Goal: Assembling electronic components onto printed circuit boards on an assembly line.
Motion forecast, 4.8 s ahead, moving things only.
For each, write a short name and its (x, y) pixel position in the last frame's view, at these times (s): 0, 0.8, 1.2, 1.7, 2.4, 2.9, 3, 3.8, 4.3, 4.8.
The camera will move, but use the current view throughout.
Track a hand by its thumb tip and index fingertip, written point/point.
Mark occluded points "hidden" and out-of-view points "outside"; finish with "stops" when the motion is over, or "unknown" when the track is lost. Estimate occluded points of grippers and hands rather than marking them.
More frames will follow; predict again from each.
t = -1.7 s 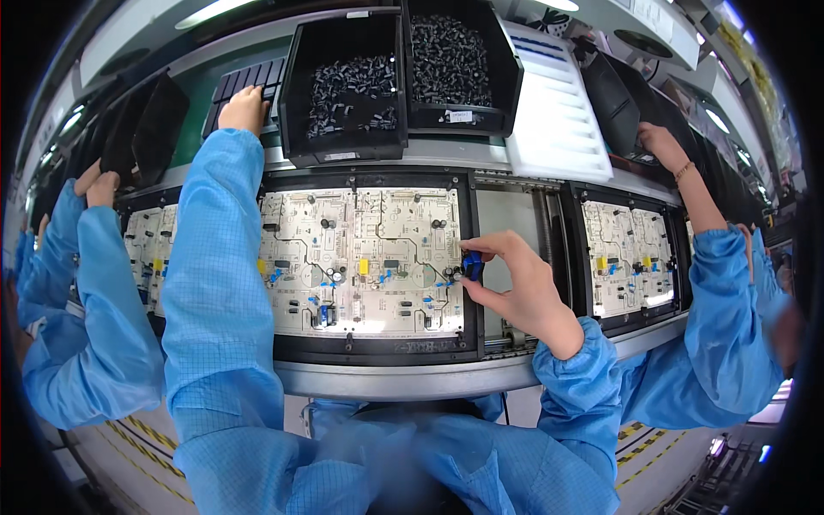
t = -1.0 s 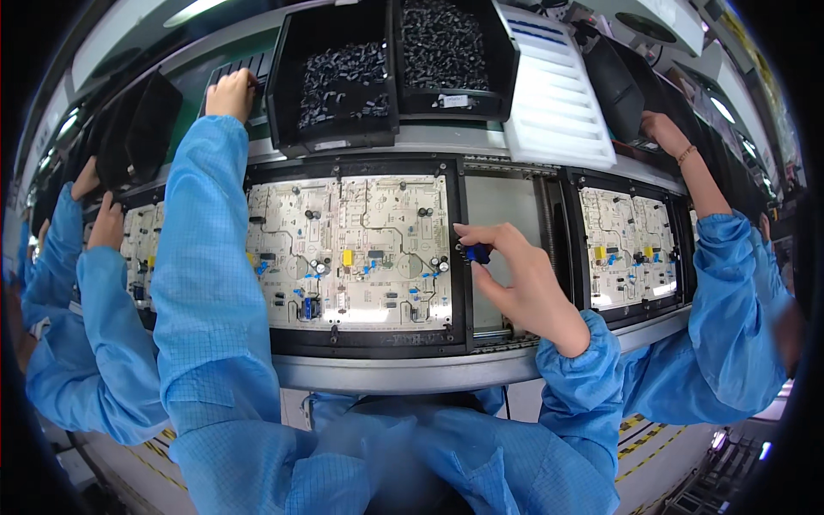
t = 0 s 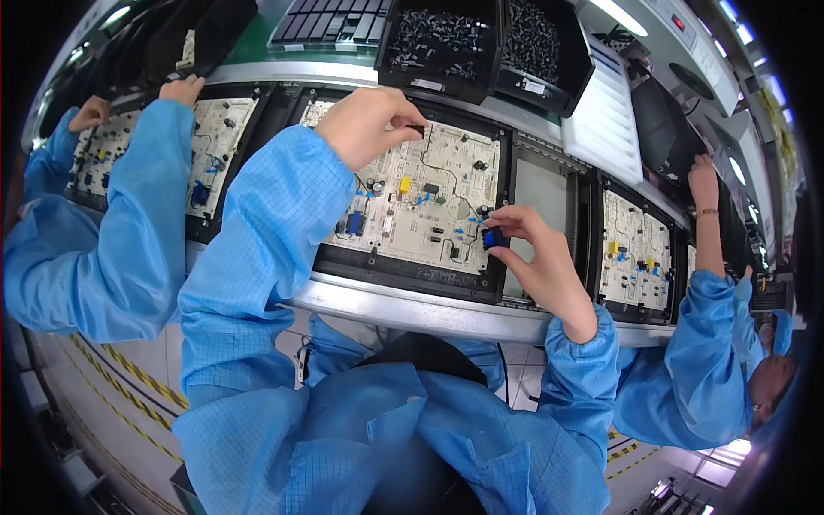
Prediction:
blue transformer: (493, 238) (477, 239) (469, 249) stops
black box capacitor: (417, 130) (401, 117) (417, 150) stops
small black cylindrical capacitor: hidden hidden hidden hidden hidden (543, 58) (560, 62) (611, 286) (617, 285) (609, 206)
black box capacitor: hidden hidden hidden hidden hidden hidden hidden hidden (371, 22) (574, 197)
left hand: (414, 138)/(418, 124) (397, 122)/(400, 110) (411, 152)/(413, 140) (414, 152)/(417, 144) (340, 80)/(343, 54) (235, 136)/(251, 122) (301, 65)/(310, 55) (342, 38)/(345, 34) (351, 29)/(347, 23) (540, 187)/(546, 177)
right hand: (498, 249)/(497, 216) (480, 253)/(481, 219) (472, 263)/(466, 233) (517, 139)/(523, 112) (528, 52)/(537, 45) (545, 57)/(547, 56) (559, 64)/(562, 62) (612, 296)/(616, 289) (614, 285)/(619, 284) (616, 216)/(613, 211)

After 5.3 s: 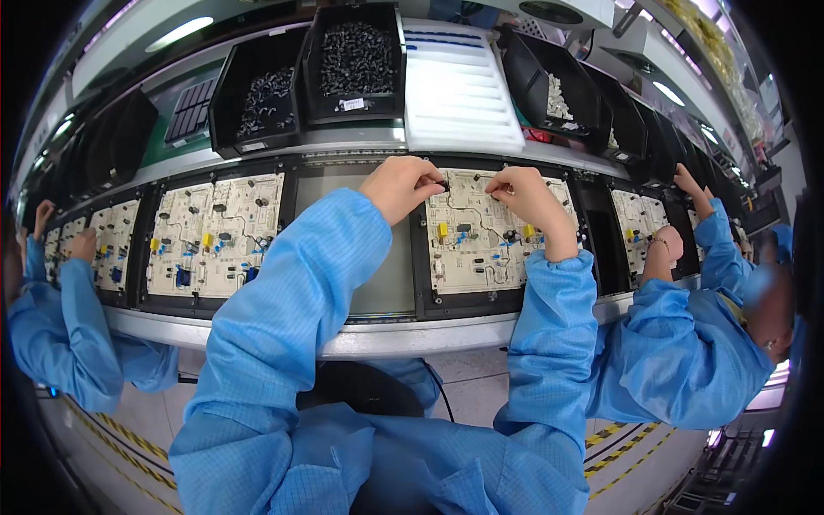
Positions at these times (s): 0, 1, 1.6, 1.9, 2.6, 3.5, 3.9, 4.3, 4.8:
blue transformer: hidden hidden hidden hidden hidden hidden (459, 29) (487, 205) (482, 223)
left hand: (437, 191)/(437, 180) (439, 194)/(434, 188) (439, 193)/(435, 188) (440, 193)/(437, 188) (440, 204)/(437, 196) (380, 122)/(364, 127) (303, 124)/(298, 118) (294, 128)/(290, 124) (301, 112)/(294, 113)
right hand: (497, 192)/(490, 187) (493, 196)/(490, 188) (493, 197)/(491, 189) (495, 200)/(493, 191) (489, 126)/(487, 111) (443, 54)/(444, 48) (455, 20)/(460, 19) (488, 212)/(484, 191) (477, 237)/(475, 214)

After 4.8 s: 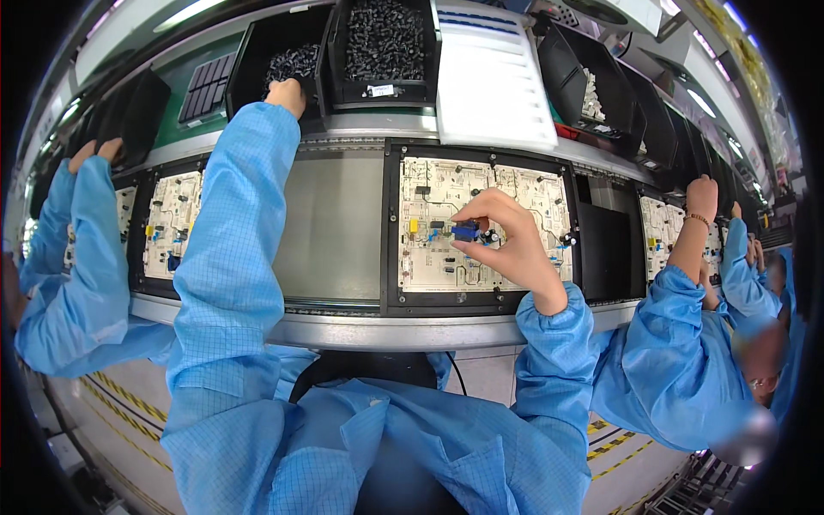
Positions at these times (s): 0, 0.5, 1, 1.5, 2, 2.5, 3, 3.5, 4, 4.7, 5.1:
blue transformer: (466, 232) (474, 235) (486, 234) (475, 245) (481, 245) (482, 250) (502, 280) (487, 270) (488, 267) (481, 267) (481, 267)
small black cylindrical capacitor: hidden (317, 60) (414, 200) (425, 215) (435, 225) (440, 230) (449, 231) (456, 232) (459, 225) (454, 249) (458, 256)
left hand: (301, 94)/(294, 94) (314, 71)/(310, 64) (394, 208)/(399, 193) (406, 218)/(415, 210) (419, 229)/(428, 218) (425, 235)/(435, 222) (434, 236)/(442, 226) (442, 239)/(450, 229) (444, 233)/(451, 221) (439, 254)/(448, 242) (436, 267)/(444, 257)
right hand: (460, 245)/(458, 221) (469, 249)/(464, 228) (477, 251)/(479, 228) (484, 264)/(482, 241) (485, 263)/(490, 229) (483, 263)/(489, 229) (488, 278)/(501, 266) (495, 285)/(491, 259) (493, 282)/(490, 257) (490, 281)/(486, 251) (437, 53)/(437, 46)

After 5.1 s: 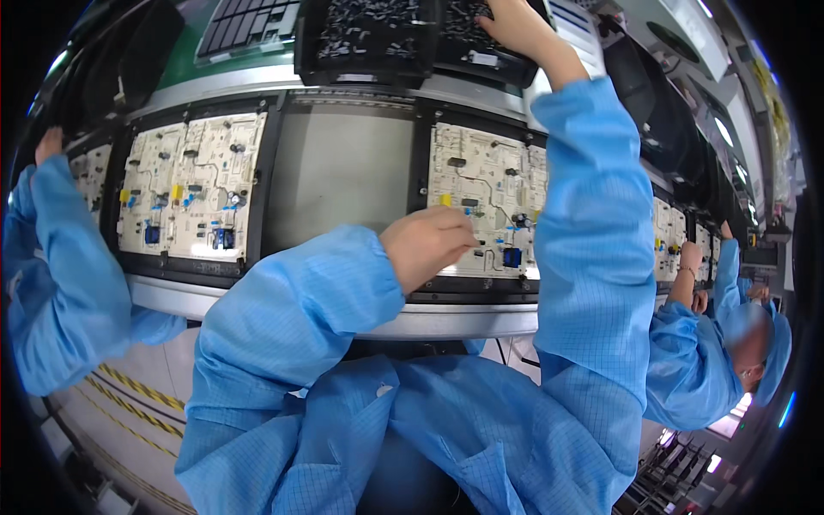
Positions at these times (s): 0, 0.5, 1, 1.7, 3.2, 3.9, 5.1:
small black cylindrical capacitor: (484, 240) (488, 248) (491, 255) stops
small black cylindrical capacitor: hidden hidden hidden (529, 32) (578, 183) (580, 181) (583, 191)
small black cylindrical capacitor: hidden hidden hidden hidden hidden (429, 38) (492, 153)
left hand: (464, 251)/(475, 242) (489, 270)/(503, 257) (486, 263)/(496, 249) (483, 264)/(492, 253) (392, 52)/(383, 45) (415, 40)/(422, 37) (483, 164)/(487, 151)
right hand: (488, 17)/(488, 9) (489, 25)/(496, 19) (491, 27)/(499, 19) (525, 25)/(526, 14) (575, 185)/(574, 175) (579, 183)/(578, 173) (577, 117)/(580, 111)

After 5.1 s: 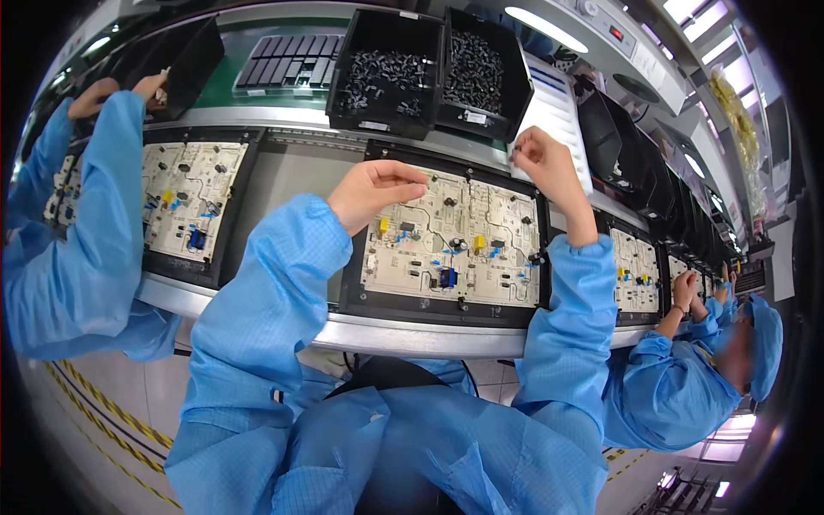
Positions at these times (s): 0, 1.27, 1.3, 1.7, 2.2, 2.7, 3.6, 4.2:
small black cylindrical capacitor: (427, 183) (522, 290) (522, 291) hidden hidden hidden hidden (521, 291)
small black cylindrical capacitor: (512, 154) (551, 172) (552, 173) (551, 168) (514, 65) hidden hidden hidden
left hand: (418, 192)/(423, 181) (498, 296)/(508, 284) (498, 296)/(508, 284) (505, 299)/(513, 294) (512, 306)/(518, 299) (303, 98)/(303, 87) (296, 76)/(294, 66) (466, 189)/(468, 179)
right hand: (518, 152)/(520, 146) (549, 175)/(553, 170) (549, 175)/(553, 170) (543, 170)/(549, 164) (517, 78)/(523, 70) (537, 88)/(538, 82) (529, 83)/(531, 77) (586, 78)/(575, 82)

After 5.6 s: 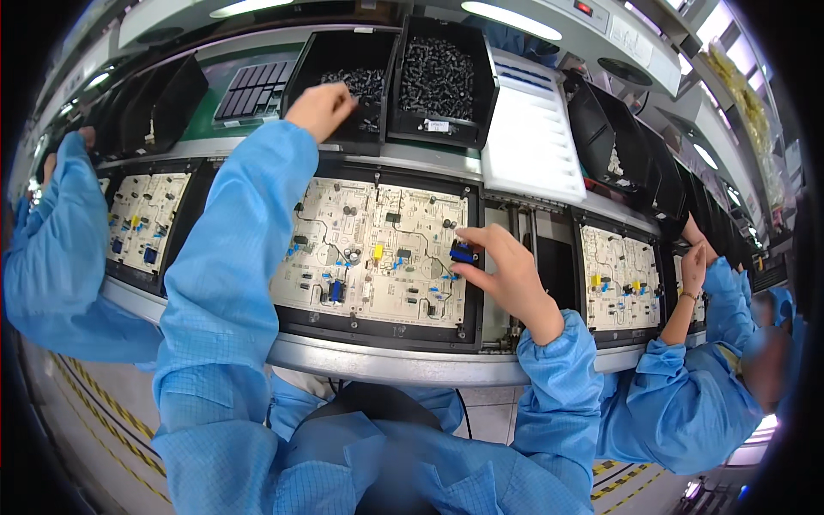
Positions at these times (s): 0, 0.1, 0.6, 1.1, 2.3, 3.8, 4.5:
blue transformer: (463, 252) (463, 255) (486, 251) (481, 255) (428, 299) stops
left hand: (356, 105)/(346, 102) (354, 124)/(352, 108) (369, 128)/(368, 119) (375, 110)/(366, 109) (373, 200)/(378, 184) (378, 206)/(380, 188) (519, 407)/(532, 392)
right hand: (458, 270)/(461, 234) (456, 274)/(461, 237) (472, 266)/(482, 236) (484, 254)/(480, 241) (458, 313)/(456, 290) (508, 300)/(527, 285) (536, 317)/(553, 327)

